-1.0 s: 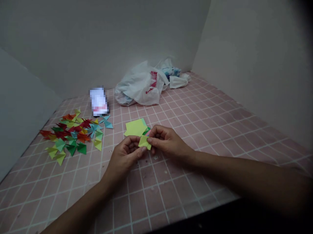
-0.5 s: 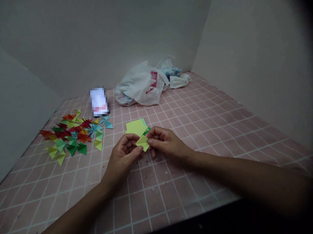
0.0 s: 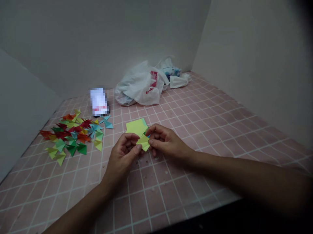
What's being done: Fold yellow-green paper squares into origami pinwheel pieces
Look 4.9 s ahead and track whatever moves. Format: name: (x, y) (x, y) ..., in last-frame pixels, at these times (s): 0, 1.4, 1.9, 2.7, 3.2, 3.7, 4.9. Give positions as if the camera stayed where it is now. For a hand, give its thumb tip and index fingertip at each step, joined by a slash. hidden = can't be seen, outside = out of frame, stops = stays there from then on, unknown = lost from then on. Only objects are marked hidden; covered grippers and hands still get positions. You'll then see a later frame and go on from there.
left hand: (143, 144)/(138, 139) (146, 147)/(143, 143) (147, 149)/(145, 145) (145, 147)/(141, 144) (141, 146)/(135, 141) (143, 147)/(137, 139) (145, 146)/(145, 150)
right hand: (147, 142)/(147, 138) (147, 145)/(149, 149) (148, 147)/(150, 151) (147, 144)/(149, 144) (144, 141)/(146, 144) (145, 141)/(151, 148) (145, 141)/(150, 148)

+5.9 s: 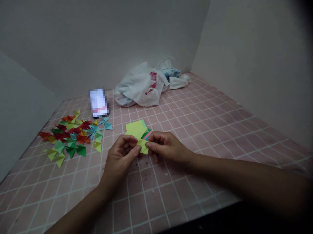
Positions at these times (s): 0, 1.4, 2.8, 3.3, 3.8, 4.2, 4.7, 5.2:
yellow-green folded paper piece: (143, 147) (144, 151) (143, 149) (143, 149) (144, 149) (144, 150) (147, 152) (146, 149)
left hand: (143, 146)/(137, 144) (141, 148)/(139, 147) (141, 147)/(138, 146) (139, 147)/(142, 146) (139, 148)/(143, 146) (139, 148)/(143, 146) (142, 151)/(147, 152) (143, 145)/(141, 151)

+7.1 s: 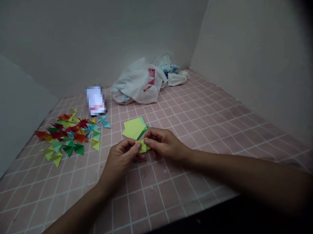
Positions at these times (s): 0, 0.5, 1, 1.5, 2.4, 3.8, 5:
left hand: (143, 143)/(142, 148) (143, 143)/(142, 148) (144, 142)/(142, 148) (144, 143)/(141, 146) (145, 144)/(144, 150) (141, 143)/(139, 153) (140, 142)/(140, 155)
right hand: (143, 142)/(144, 145) (142, 145)/(144, 145) (142, 148)/(145, 148) (142, 147)/(144, 147) (144, 140)/(146, 142) (145, 133)/(149, 146) (143, 143)/(147, 145)

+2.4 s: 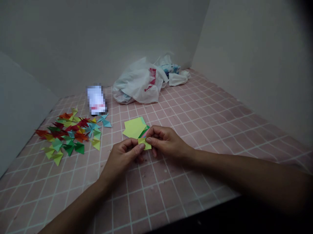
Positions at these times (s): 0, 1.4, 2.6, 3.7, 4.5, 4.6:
left hand: (145, 144)/(144, 150) (142, 143)/(140, 152) (141, 142)/(141, 155) (141, 143)/(140, 153) (142, 143)/(138, 152) (142, 143)/(138, 152)
right hand: (145, 140)/(147, 142) (146, 133)/(150, 145) (143, 143)/(148, 145) stops

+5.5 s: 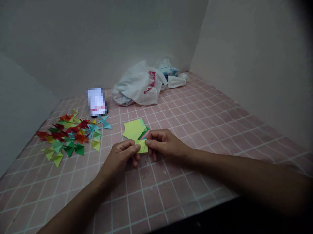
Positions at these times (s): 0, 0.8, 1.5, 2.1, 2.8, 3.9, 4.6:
left hand: (141, 146)/(138, 154) (142, 147)/(142, 156) (144, 145)/(141, 155) (143, 145)/(142, 155) (138, 143)/(137, 144) (138, 147)/(137, 146) (141, 147)/(140, 142)
right hand: (143, 142)/(148, 148) (145, 144)/(146, 146) (143, 144)/(149, 148) (142, 143)/(149, 149) (141, 141)/(146, 141) (145, 146)/(145, 143) (142, 147)/(144, 143)

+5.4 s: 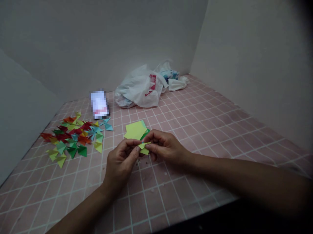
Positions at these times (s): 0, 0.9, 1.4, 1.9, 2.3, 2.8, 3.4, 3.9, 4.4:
right hand: (143, 147)/(145, 146) (146, 150)/(144, 151) (146, 150)/(145, 150) (144, 150)/(145, 148) (143, 149)/(145, 149) (146, 148)/(144, 148) (144, 147)/(147, 152) (146, 145)/(151, 153) (146, 145)/(150, 153)

